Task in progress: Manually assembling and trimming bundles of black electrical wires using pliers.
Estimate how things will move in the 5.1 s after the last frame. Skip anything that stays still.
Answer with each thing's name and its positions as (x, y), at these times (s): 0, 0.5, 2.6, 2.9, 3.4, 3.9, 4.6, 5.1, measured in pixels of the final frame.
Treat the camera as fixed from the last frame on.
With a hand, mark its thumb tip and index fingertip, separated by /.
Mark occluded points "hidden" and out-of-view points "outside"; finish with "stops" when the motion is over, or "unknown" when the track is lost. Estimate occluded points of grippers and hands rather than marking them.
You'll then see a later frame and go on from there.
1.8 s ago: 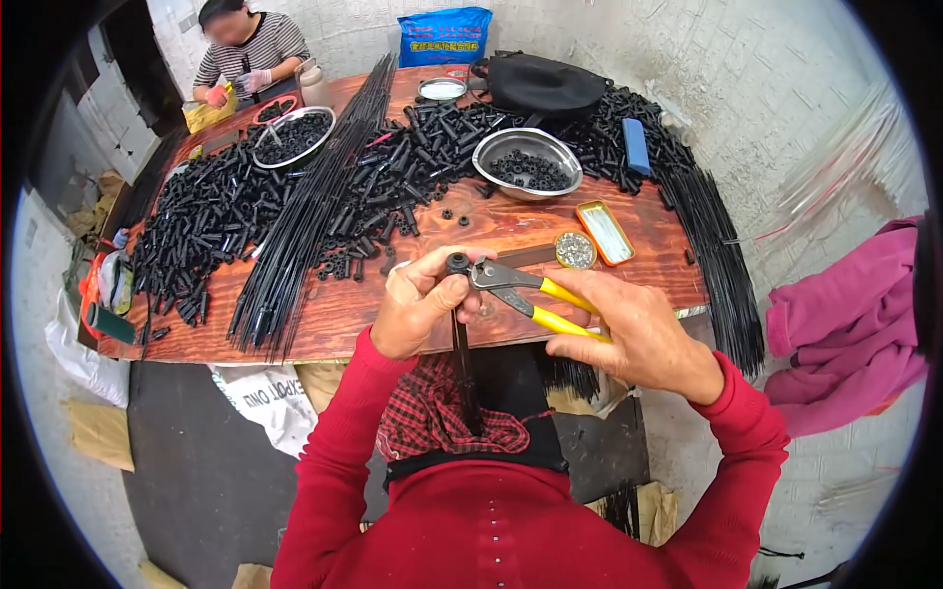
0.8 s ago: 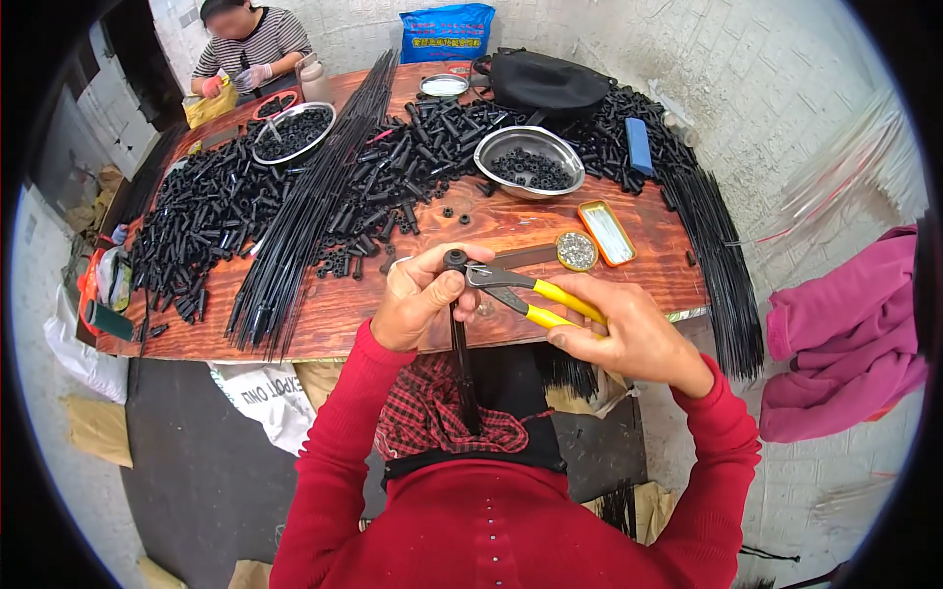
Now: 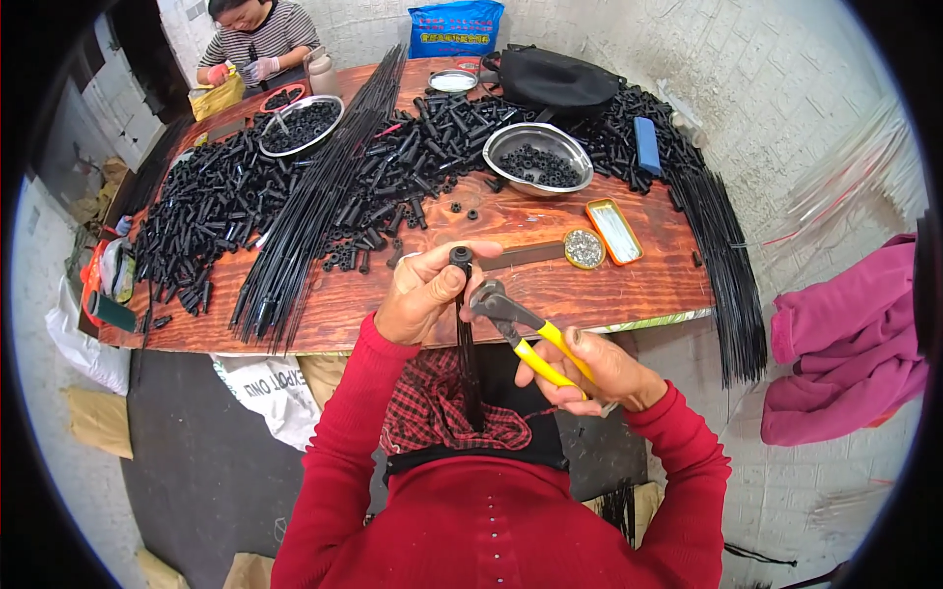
yellow-handled pliers: (530, 337) (601, 335) (781, 390) (769, 371) (675, 279) (652, 277) (583, 246) (591, 241)
left hand: (460, 269)/(491, 249) (454, 266)/(486, 243) (441, 264)/(472, 238) (436, 266)/(469, 239) (437, 265)/(466, 238) (432, 263)/(461, 234) stops
right hand: (572, 323)/(523, 386) (613, 369)/(580, 395) (772, 405)/(766, 483) (773, 391)/(767, 482) (678, 308)/(678, 328) (647, 297)/(625, 303) (587, 253)/(590, 250) (591, 248)/(596, 246)

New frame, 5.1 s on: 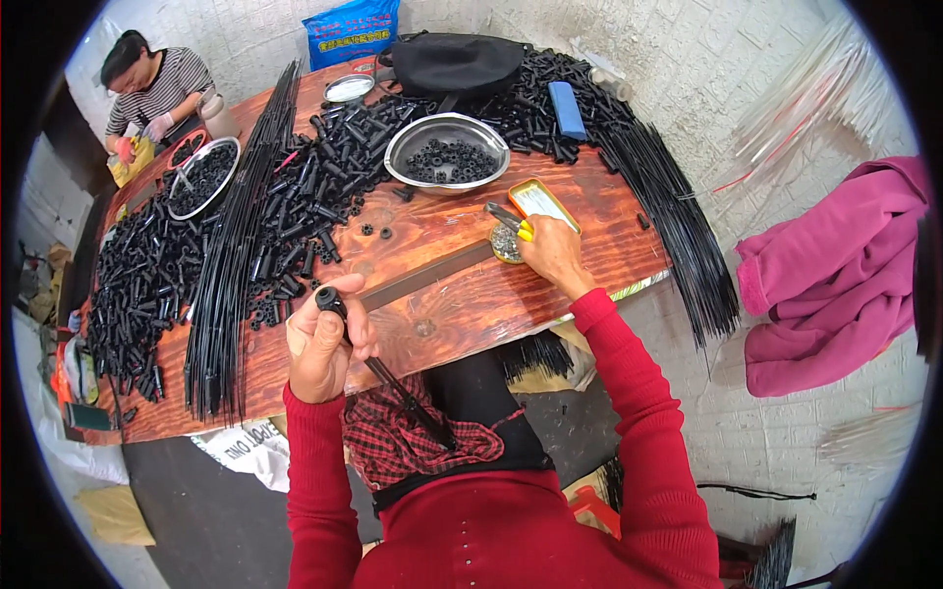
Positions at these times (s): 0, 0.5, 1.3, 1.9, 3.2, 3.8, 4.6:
yellow-handled pliers: (523, 228) (545, 216) (476, 279) (471, 307) (475, 281) (469, 289) (478, 309)
bundle of black wires with a round plastic cap: (385, 374) (404, 367) (415, 366) (416, 365) (419, 378) (414, 376) (408, 374)
left hand: (326, 316)/(358, 276) (370, 291)/(393, 271) (414, 283)/(421, 277) (415, 279)/(420, 282) (398, 305)/(419, 270) (409, 312)/(410, 284) (406, 308)/(413, 304)
right hand: (525, 236)/(530, 232) (521, 223)/(524, 227) (433, 285)/(440, 277) (434, 300)/(439, 279) (436, 285)/(435, 302) (429, 302)/(426, 305) (438, 307)/(439, 293)

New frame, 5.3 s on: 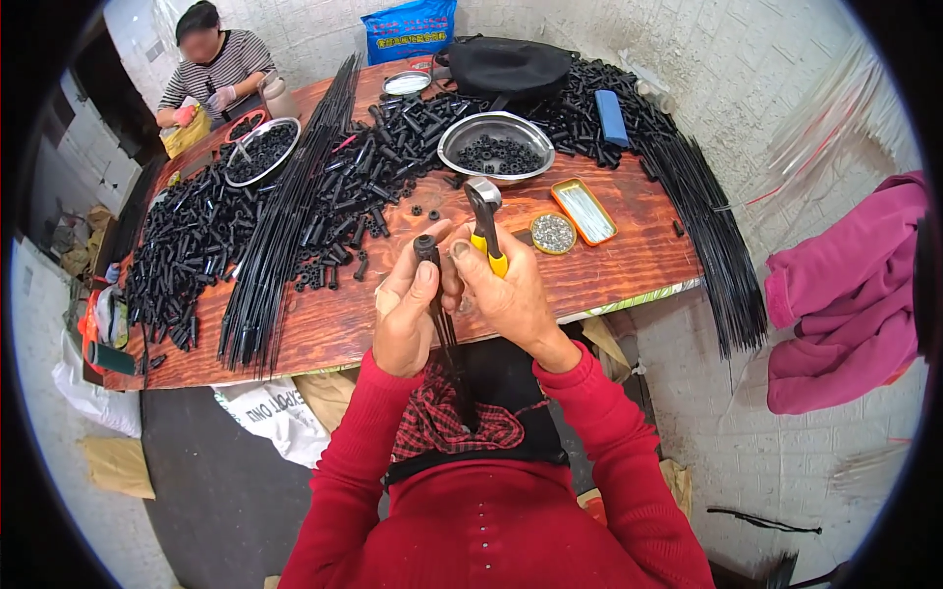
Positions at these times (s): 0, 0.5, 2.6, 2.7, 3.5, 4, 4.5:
yellow-handled pliers: (488, 244) (482, 238) (512, 275) (512, 275) (518, 272) (489, 254) (487, 246)
bundle of black wires with a round plastic cap: (445, 331) (443, 330) (442, 331) (442, 331) (444, 337) (444, 344) (424, 330)
left hand: (433, 260)/(447, 228) (431, 258)/(442, 224) (419, 251)/(449, 220) (419, 251)/(449, 221) (433, 255)/(455, 236) (426, 235)/(438, 212) (390, 240)/(425, 223)
right hand: (457, 247)/(450, 247) (451, 238)/(441, 243) (489, 285)/(473, 288) (491, 287)/(475, 288) (505, 288)/(510, 304) (479, 267)/(506, 275) (471, 261)/(488, 265)

